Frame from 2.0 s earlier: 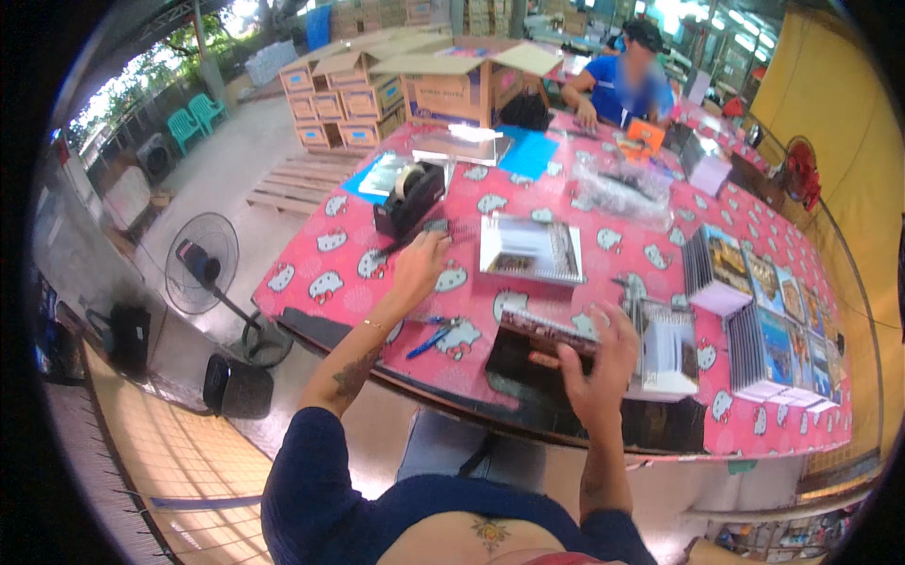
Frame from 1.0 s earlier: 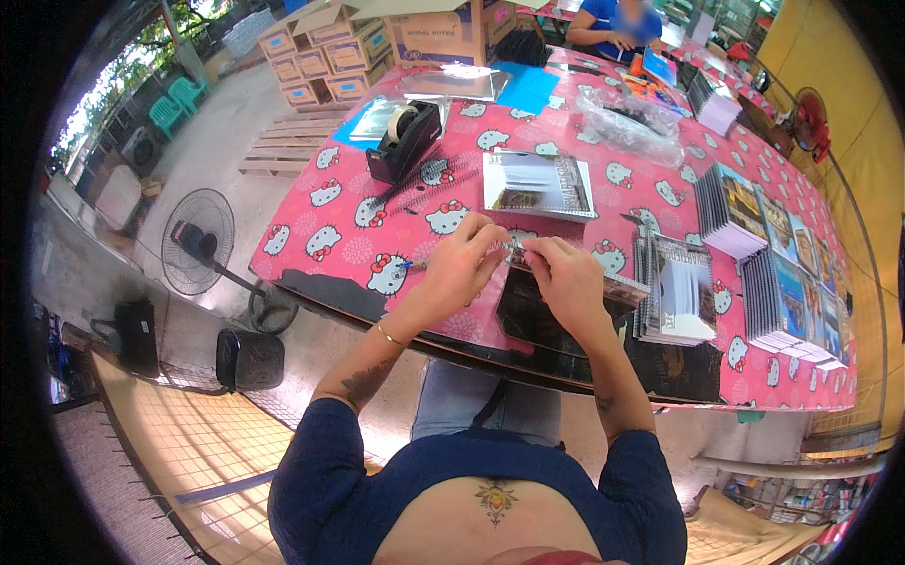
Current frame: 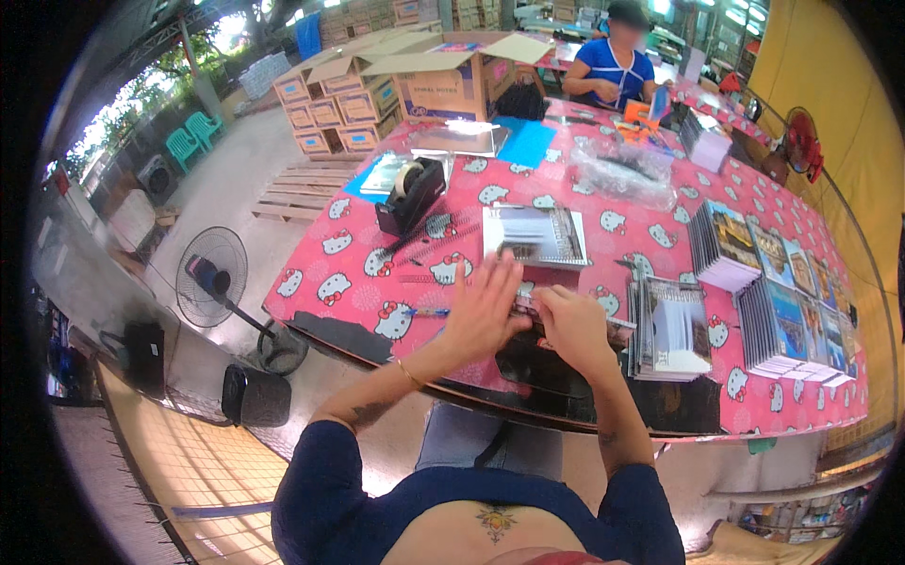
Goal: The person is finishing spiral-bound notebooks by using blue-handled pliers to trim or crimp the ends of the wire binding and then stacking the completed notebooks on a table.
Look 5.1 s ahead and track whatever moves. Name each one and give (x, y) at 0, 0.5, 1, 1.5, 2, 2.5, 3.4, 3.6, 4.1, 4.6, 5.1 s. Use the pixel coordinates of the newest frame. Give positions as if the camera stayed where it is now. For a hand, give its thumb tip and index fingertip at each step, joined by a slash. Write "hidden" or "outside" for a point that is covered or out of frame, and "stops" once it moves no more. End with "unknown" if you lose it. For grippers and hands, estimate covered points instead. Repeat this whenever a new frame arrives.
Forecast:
spiral notebook with waterfall cover: (573, 318) (570, 320) (564, 319) (577, 333) (557, 321) (550, 322) (565, 320) (560, 325) (556, 325) (556, 317) (689, 315)
blue-handled pliers: (440, 333) (440, 333) (440, 333) (440, 333) (440, 333) (440, 333) (441, 317) (442, 327) (494, 337) (455, 314) (445, 320)
thin wire spiral coil: (464, 285) (485, 295) (489, 302) (507, 313) (529, 308) (541, 312) hidden hidden hidden hidden hidden
left hand: (529, 328)/(521, 278) (544, 333)/(537, 279) (552, 353)/(555, 296) (562, 361)/(572, 313) (564, 366)/(574, 315) (584, 370)/(591, 315) (452, 324)/(440, 295) (450, 333)/(445, 301) (481, 319)/(504, 327) (464, 324)/(473, 308) (522, 261)/(528, 246)
right hand: (540, 303)/(540, 299) (569, 321)/(567, 309) (563, 324)/(563, 305) (598, 345)/(618, 309) (582, 340)/(597, 319) (581, 343)/(582, 330) (510, 349)/(513, 325) (519, 318)/(525, 291) (524, 305)/(530, 291) (567, 326)/(570, 305) (667, 323)/(662, 315)

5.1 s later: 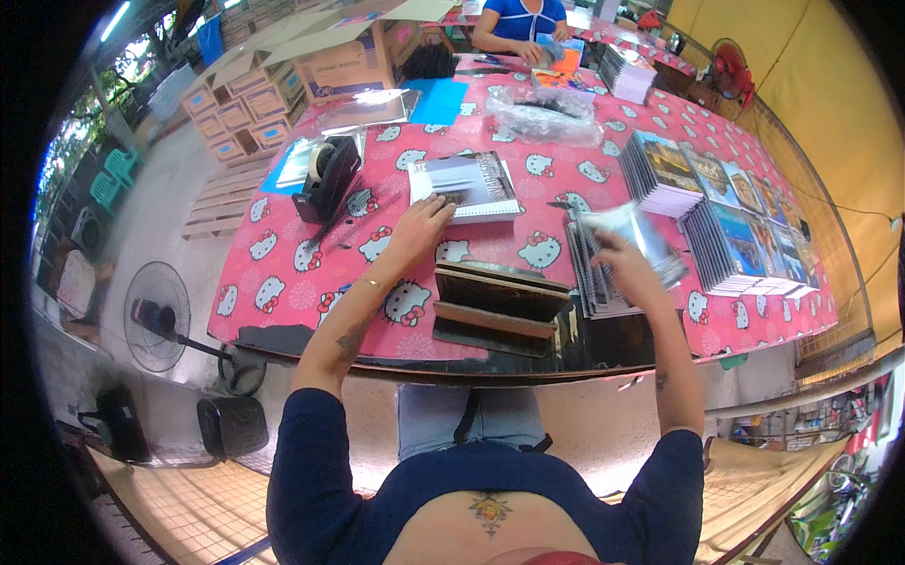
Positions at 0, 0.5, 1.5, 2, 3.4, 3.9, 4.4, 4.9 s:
spiral notebook with waterfall cover: (632, 246) (617, 257) stops
spiral notebook with waterfall cover: (462, 185) (526, 222) (491, 276) (484, 277) (498, 276) (499, 273) (505, 279) (496, 279)
thin wire spiral coil: hidden hidden hidden (337, 224) (378, 269) (392, 267) (404, 265) (427, 265)
left hand: (445, 223)/(448, 206) (473, 192)/(488, 171) (433, 269)/(432, 241) (357, 211)/(350, 201) (436, 268)/(432, 249) (467, 304)/(435, 250) (475, 297)/(447, 239) (487, 321)/(476, 264)
right hand: (609, 256)/(602, 249) (569, 245)/(594, 209) (528, 296)/(553, 257) (494, 281)/(508, 246) (454, 267)/(452, 259) (465, 268)/(458, 258) (493, 276)/(481, 261) (491, 283)/(485, 253)

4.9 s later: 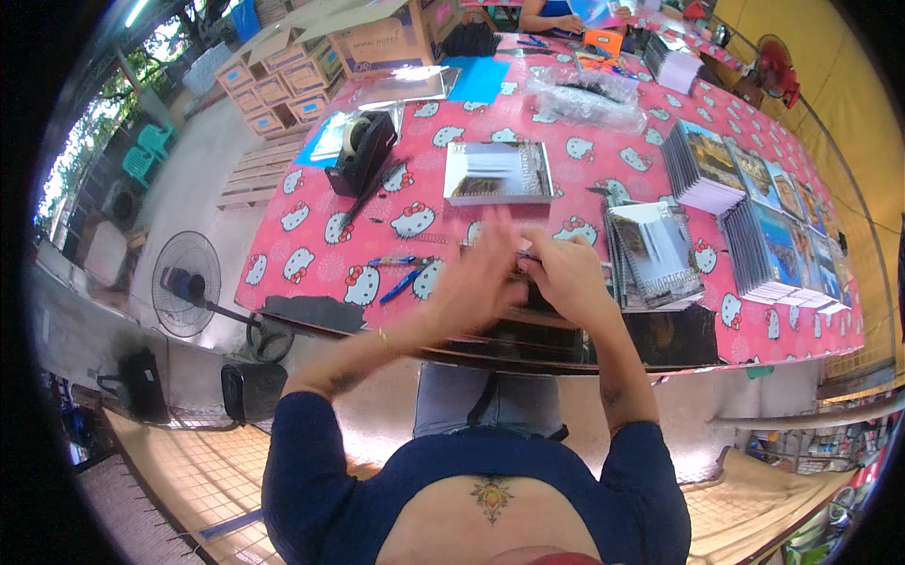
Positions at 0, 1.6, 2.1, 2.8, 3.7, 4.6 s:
spiral notebook with waterfall cover: (529, 263) (502, 252) (498, 253) (498, 255) (672, 222) (655, 241)
spiral notebook with waterfall cover: (498, 169) (498, 169) (498, 169) (498, 169) (499, 173) (564, 236)
thin wire spiral coil: (460, 243) (484, 239) (502, 244) (500, 249) hidden hidden
left hand: (517, 304)/(510, 245) (550, 281)/(547, 219) (557, 304)/(554, 241) (553, 274)/(559, 261) (561, 188)/(573, 166) (516, 210)/(546, 196)
right hand: (524, 266)/(519, 235) (539, 275)/(532, 262) (539, 274)/(537, 260) (569, 264)/(571, 260) (690, 231)/(704, 209) (575, 275)/(580, 260)

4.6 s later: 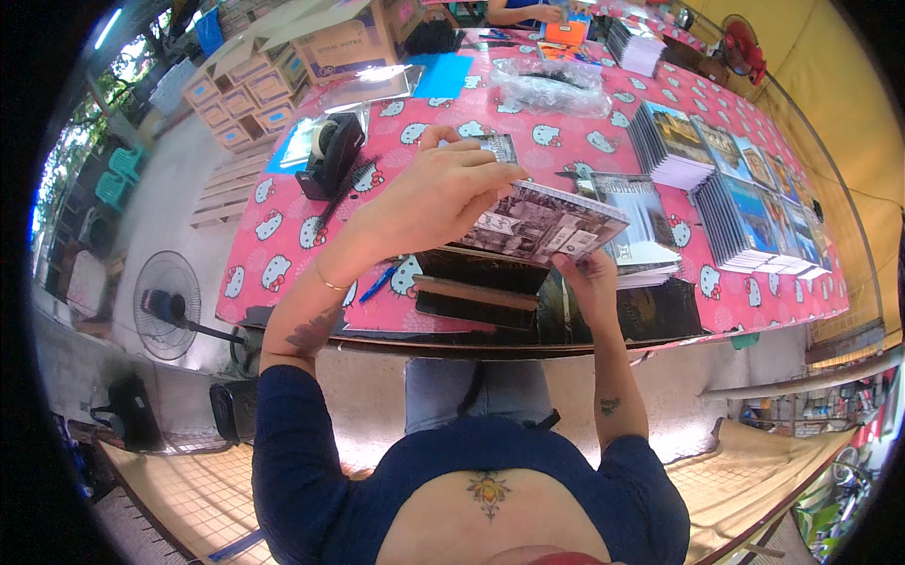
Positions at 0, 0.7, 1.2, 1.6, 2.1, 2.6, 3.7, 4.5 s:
spiral notebook with waterfall cover: (540, 223) (553, 234) (511, 236) (487, 243) (494, 238) (496, 228) stops
thin wire spiral coil: hidden hidden hidden hidden (350, 197) (341, 200) (366, 238) (385, 229)
left hand: (493, 195)/(521, 180) (505, 212)/(528, 194) (463, 221)/(484, 192) (418, 254)/(412, 225) (356, 199)/(354, 194) (353, 195)/(349, 179) (415, 236)/(411, 222) (459, 271)/(431, 220)
right hand: (554, 259)/(558, 245) (562, 261)/(565, 247) (537, 262)/(548, 226) (518, 252)/(536, 221) (528, 236)/(560, 200) (437, 226)/(438, 219) (432, 232)/(438, 226) (457, 230)/(455, 222)

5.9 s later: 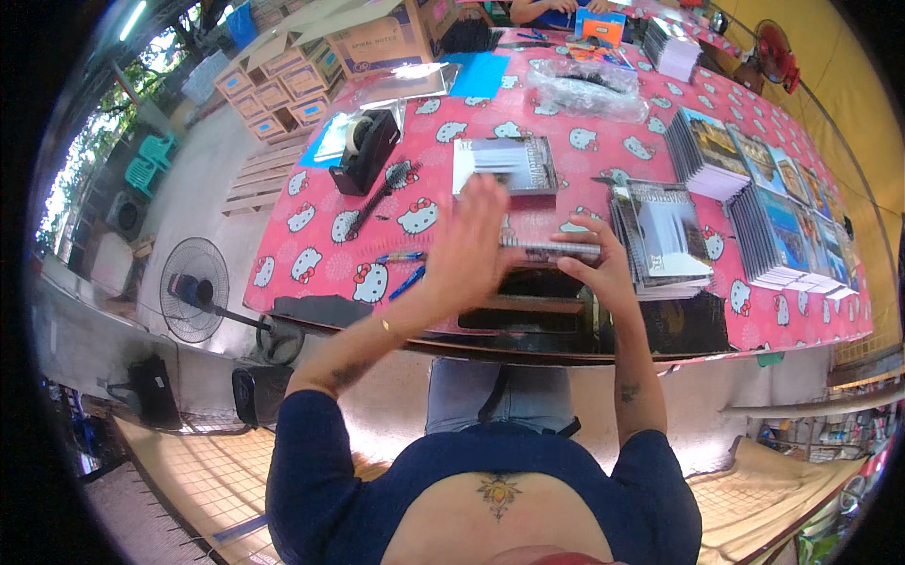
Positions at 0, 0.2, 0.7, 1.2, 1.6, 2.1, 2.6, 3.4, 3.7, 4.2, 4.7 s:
spiral notebook with waterfall cover: (529, 254) (517, 256) (510, 254) (510, 247) (510, 245) (510, 239) (513, 244) (684, 186) (705, 203) (662, 231) (662, 231)
spiral notebook with waterfall cover: (505, 165) (505, 165) (505, 165) (505, 165) (505, 165) (505, 165) (505, 165) (504, 164) (500, 165) (578, 231) (530, 251)
thin wire spiral coil: (431, 243) (443, 242) (479, 243) (495, 234) (504, 234) (511, 229) (511, 234) hidden hidden hidden hidden
left hand: (524, 292)/(515, 231) (522, 303)/(519, 247) (538, 312)/(540, 253) (551, 305)/(554, 241) (567, 287)/(564, 223) (572, 291)/(566, 226) (558, 253)/(561, 239) (488, 195)/(497, 181) (482, 192)/(491, 178) (531, 190)/(554, 176) (494, 248)/(495, 217)
right hand: (559, 260)/(568, 224) (549, 258)/(558, 241) (554, 262)/(559, 243) (555, 265)/(548, 253) (552, 268)/(545, 253) (552, 264)/(548, 249) (585, 255)/(583, 249) (720, 214)/(722, 196) (667, 202)/(655, 194) (591, 271)/(601, 247) (554, 272)/(579, 235)

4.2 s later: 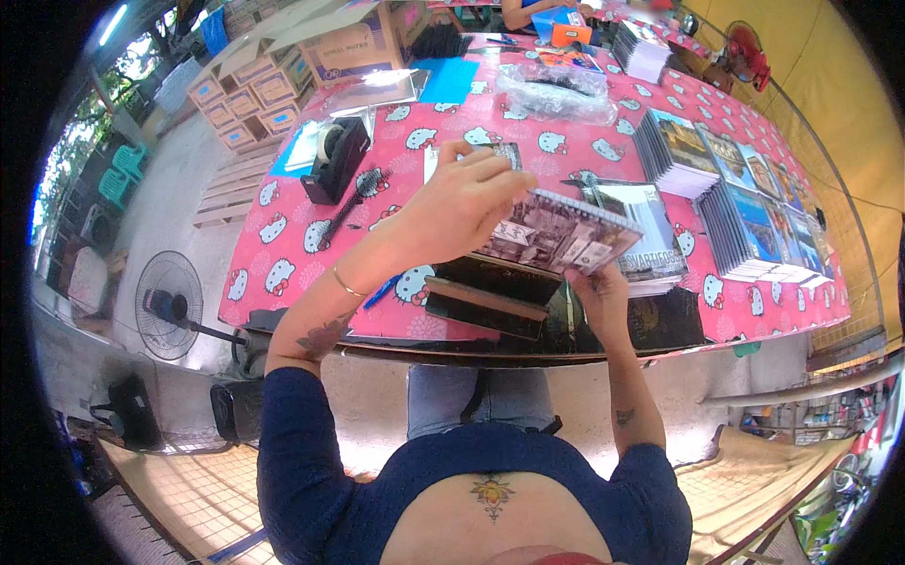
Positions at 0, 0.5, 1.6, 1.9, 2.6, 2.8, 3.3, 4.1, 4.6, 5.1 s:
spiral notebook with waterfall cover: (552, 233) (502, 254) (513, 255) (514, 255) (516, 257) (516, 256) (511, 251) (511, 253) (518, 262) (499, 262)
thin wire spiral coil: hidden hidden (383, 258) (385, 257) (390, 257) (386, 251) (401, 245) (418, 239) (435, 250) (457, 248)
left hand: (506, 194)/(529, 180) (468, 252)/(469, 222) (429, 253)/(427, 239) (432, 251)/(429, 237) (439, 250)/(441, 236) (442, 250)/(445, 229) (477, 282)/(441, 227) (500, 284)/(482, 219) (511, 279)/(492, 216) (511, 293)/(498, 231)
right hand: (565, 272)/(574, 248) (528, 274)/(552, 237) (460, 245)/(461, 236) (459, 245)/(462, 236) (460, 249)/(465, 240) (463, 250)/(463, 239) (481, 247)/(472, 237) (513, 257)/(501, 231) (542, 271)/(564, 222) (528, 265)/(546, 228)

